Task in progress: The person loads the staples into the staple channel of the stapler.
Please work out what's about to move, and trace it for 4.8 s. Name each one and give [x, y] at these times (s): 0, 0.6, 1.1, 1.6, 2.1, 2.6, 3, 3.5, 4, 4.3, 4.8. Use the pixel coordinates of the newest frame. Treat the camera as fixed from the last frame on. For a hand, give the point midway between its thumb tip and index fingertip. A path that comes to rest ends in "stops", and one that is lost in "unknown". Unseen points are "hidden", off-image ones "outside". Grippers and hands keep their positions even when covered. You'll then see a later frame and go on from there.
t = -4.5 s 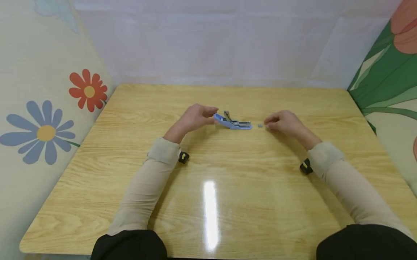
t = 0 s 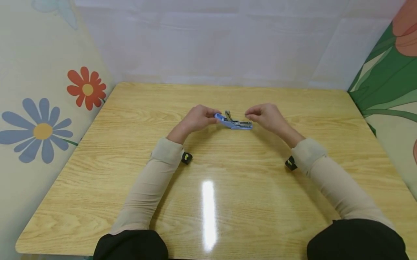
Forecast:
left hand: [207, 117] [208, 117] [207, 117] [208, 117] [208, 116] [208, 116] [209, 117] [208, 117] [210, 115] [213, 113] [225, 111]

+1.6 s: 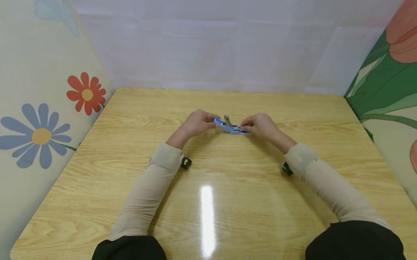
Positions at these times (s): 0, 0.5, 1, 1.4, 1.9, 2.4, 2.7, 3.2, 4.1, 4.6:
small blue stapler: [233, 129] [233, 128] [233, 128] [234, 128] [233, 128] [234, 128] [236, 127] [239, 127] [242, 129] [243, 129]
left hand: [206, 121] [206, 121] [206, 121] [207, 121] [206, 121] [208, 120] [212, 118] [224, 115] [235, 124] [236, 126]

